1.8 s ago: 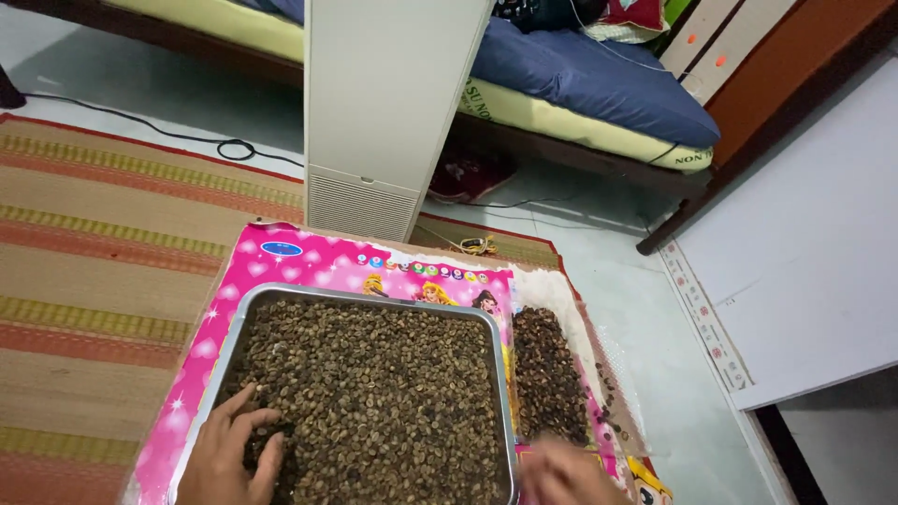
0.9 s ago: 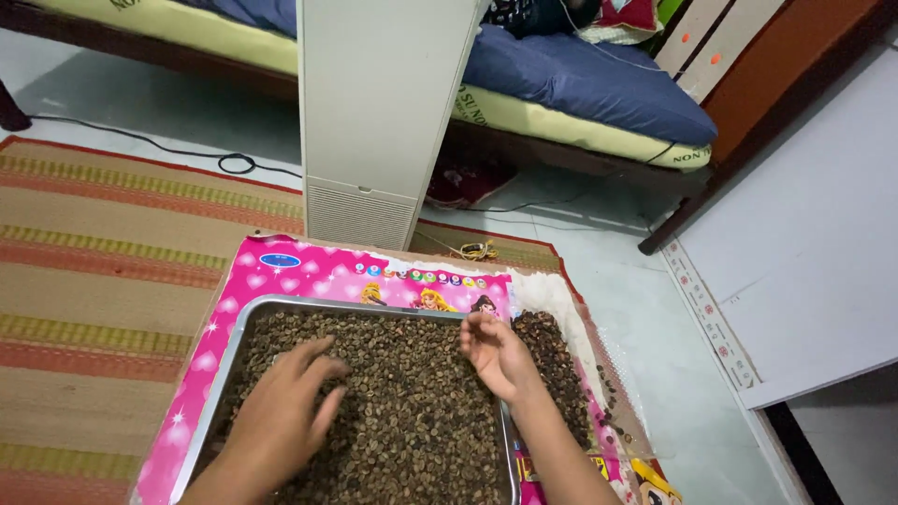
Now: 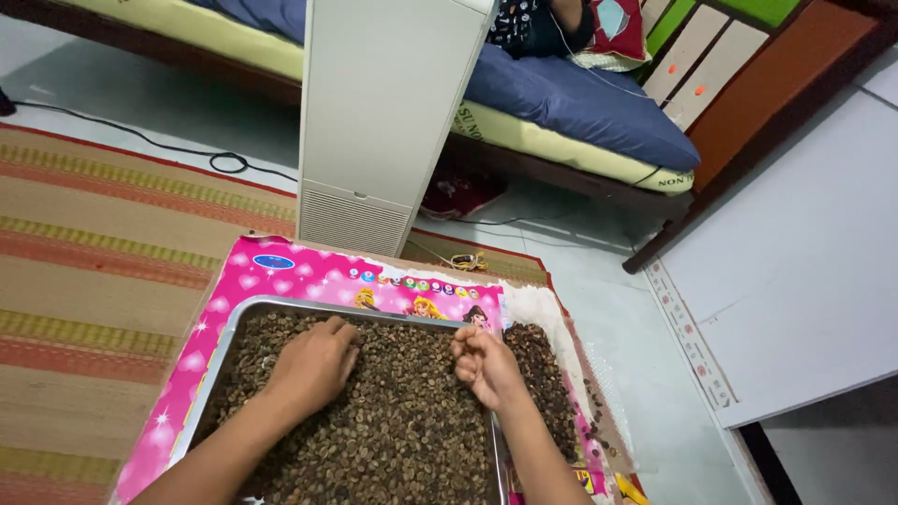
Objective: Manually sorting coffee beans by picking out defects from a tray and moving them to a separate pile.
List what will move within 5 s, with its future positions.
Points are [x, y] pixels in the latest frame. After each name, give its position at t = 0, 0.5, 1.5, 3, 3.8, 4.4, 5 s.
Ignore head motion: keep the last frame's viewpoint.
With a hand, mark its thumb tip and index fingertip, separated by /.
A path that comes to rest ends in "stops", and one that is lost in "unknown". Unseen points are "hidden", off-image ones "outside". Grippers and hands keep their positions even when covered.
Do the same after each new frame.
left hand: [350, 350]/[349, 346] [403, 332]/[411, 330] [326, 309]/[334, 328] [273, 327]/[259, 333] [333, 339]/[320, 338] [438, 397]/[450, 399] [401, 382]/[410, 379]
right hand: [467, 336]/[457, 336] [438, 362]/[445, 358] [421, 336]/[413, 347] [414, 343]/[417, 342] [449, 409]/[436, 397] [427, 388]/[403, 392] [486, 383]/[476, 370]

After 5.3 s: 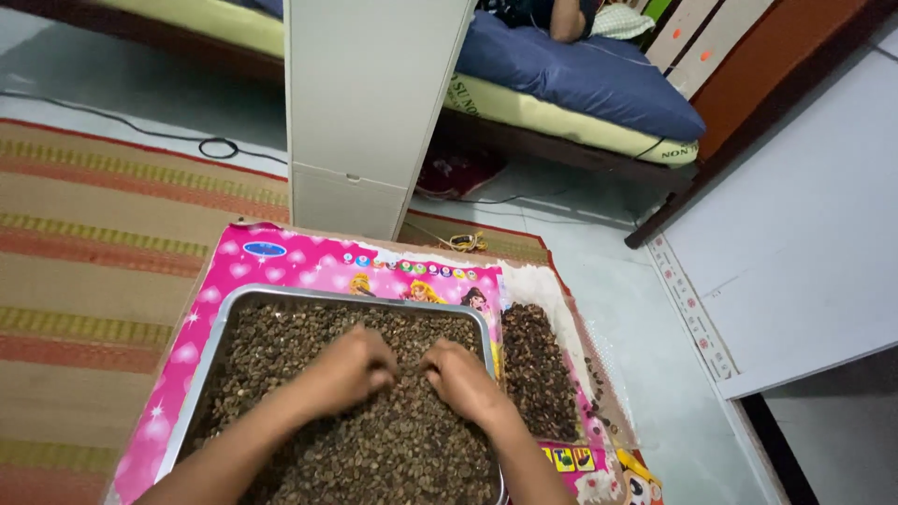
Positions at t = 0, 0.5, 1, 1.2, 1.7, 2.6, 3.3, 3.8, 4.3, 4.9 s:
left hand: [382, 379]/[388, 373] [361, 352]/[363, 342] [361, 334]/[361, 328] [355, 325]/[365, 317] [374, 328]/[375, 328] [353, 314]/[358, 319] [376, 352]/[374, 361] [382, 390]/[379, 386] [373, 338]/[362, 356] [380, 362]/[367, 368]
right hand: [433, 374]/[425, 370] [428, 325]/[415, 318] [418, 347]/[416, 342] [426, 327]/[421, 326] [427, 314]/[424, 318] [412, 331]/[411, 329] [440, 381]/[433, 376] [436, 373]/[433, 380] [408, 389]/[410, 392] [425, 364]/[421, 369]

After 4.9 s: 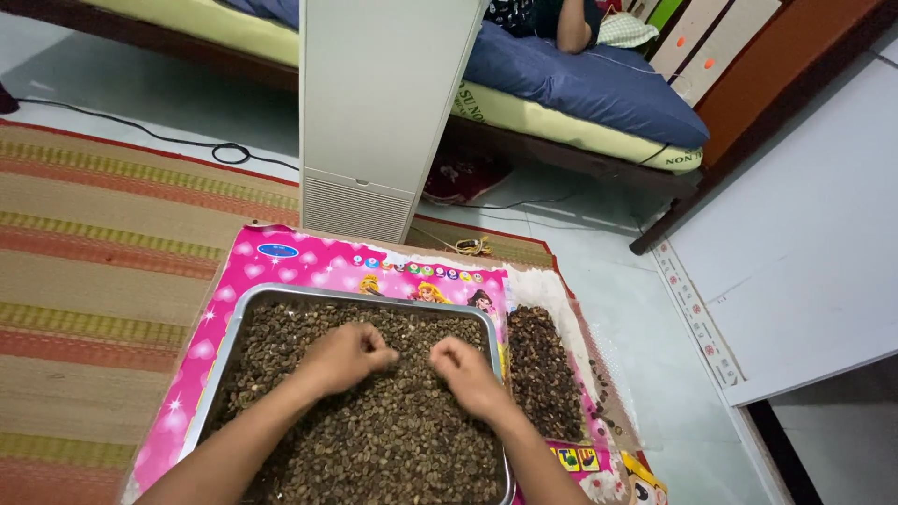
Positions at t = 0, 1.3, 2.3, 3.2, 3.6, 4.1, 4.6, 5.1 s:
left hand: [391, 357]/[378, 362] [377, 359]/[364, 364] [368, 299]/[381, 312] [402, 412]/[407, 404] [385, 431]/[387, 421] [454, 481]/[472, 421] [375, 361]/[375, 345] [343, 409]/[341, 390]
right hand: [434, 358]/[431, 364] [441, 331]/[437, 323] [439, 339]/[434, 330] [524, 403]/[517, 387] [470, 430]/[463, 424] [506, 488]/[491, 445] [460, 399]/[448, 359] [503, 424]/[491, 418]

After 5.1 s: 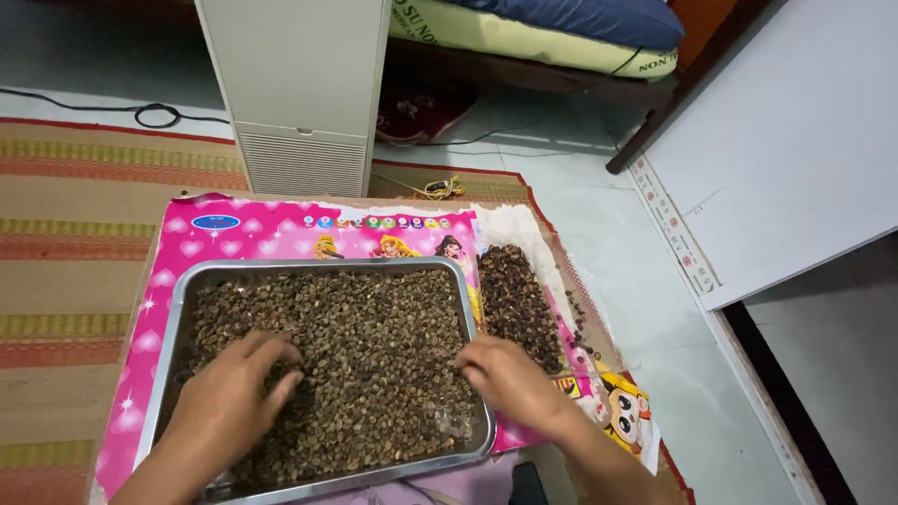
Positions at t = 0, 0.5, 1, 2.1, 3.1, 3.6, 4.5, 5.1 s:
left hand: [293, 383]/[289, 363] [254, 418]/[250, 400] [212, 405]/[212, 391] [220, 411]/[221, 398] [378, 455]/[394, 433] [373, 393]/[379, 388] [369, 361]/[376, 355] [326, 331]/[334, 319]
right hand: [464, 374]/[453, 370] [481, 330]/[467, 320] [432, 344]/[431, 335] [411, 378]/[405, 377] [464, 373]/[451, 370] [449, 404]/[451, 404] [459, 371]/[460, 358] [454, 320]/[450, 317]

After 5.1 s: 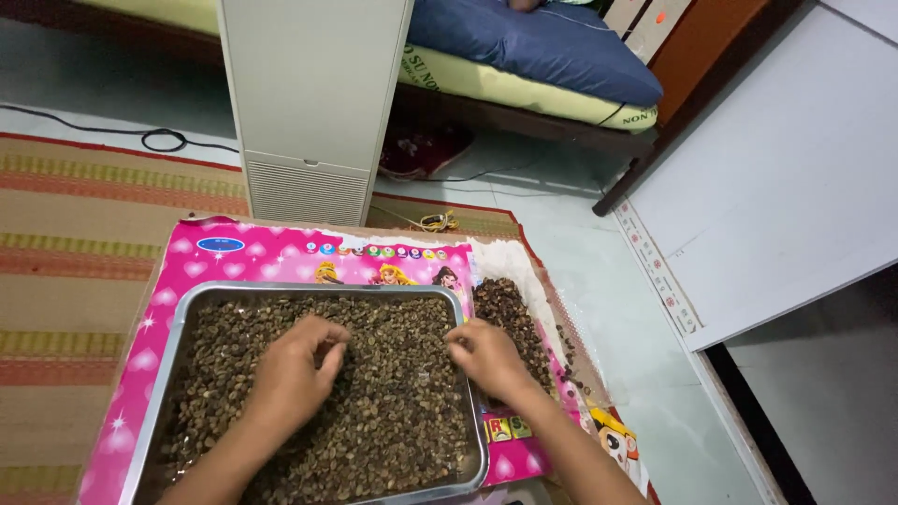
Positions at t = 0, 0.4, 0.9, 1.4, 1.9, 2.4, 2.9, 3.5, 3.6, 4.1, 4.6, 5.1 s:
left hand: [333, 353]/[342, 341] [364, 346]/[373, 342] [398, 334]/[403, 329] [403, 307]/[408, 305] [406, 334]/[397, 335] [378, 294]/[374, 307] [384, 321]/[383, 320] [380, 318]/[382, 318] [380, 323]/[380, 325] [392, 288]/[385, 301] [390, 293]/[389, 296] [381, 301]/[384, 309]
right hand: [455, 347]/[451, 344] [460, 343]/[459, 346] [461, 344]/[457, 340] [437, 332]/[438, 334] [469, 299]/[460, 300] [439, 342]/[440, 340] [439, 317]/[435, 314] [426, 316]/[423, 313] [419, 316]/[416, 313] [431, 319]/[431, 320] [430, 318]/[427, 317] [434, 312]/[431, 311]

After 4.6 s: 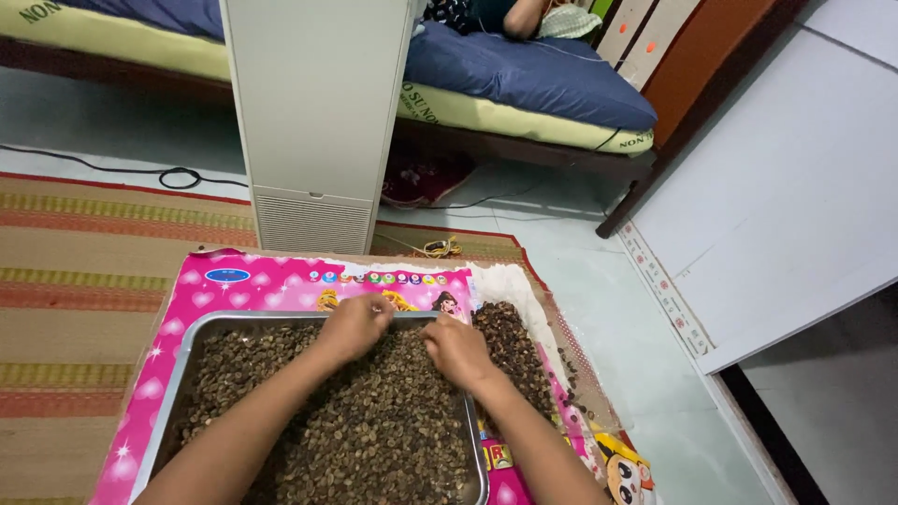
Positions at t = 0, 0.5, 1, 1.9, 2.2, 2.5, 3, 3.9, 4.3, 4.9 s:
small handful of dark coffee beans: hidden [443, 340] [451, 350] [469, 371] [462, 377] hidden hidden hidden [475, 374] [440, 395]
left hand: [391, 317]/[390, 321] [383, 326]/[386, 333] [382, 325]/[381, 327] [411, 387]/[418, 386] [415, 388]/[408, 389] [416, 356]/[419, 370] [414, 393]/[417, 391] [409, 399]/[408, 400] stops
right hand: [430, 341]/[428, 341] [433, 335]/[429, 334] [434, 353]/[427, 352] [477, 374]/[465, 358] [462, 380]/[453, 376] [457, 404]/[456, 401] [457, 402]/[450, 400] [444, 413]/[445, 409] [481, 367]/[479, 367] [447, 393]/[440, 390]

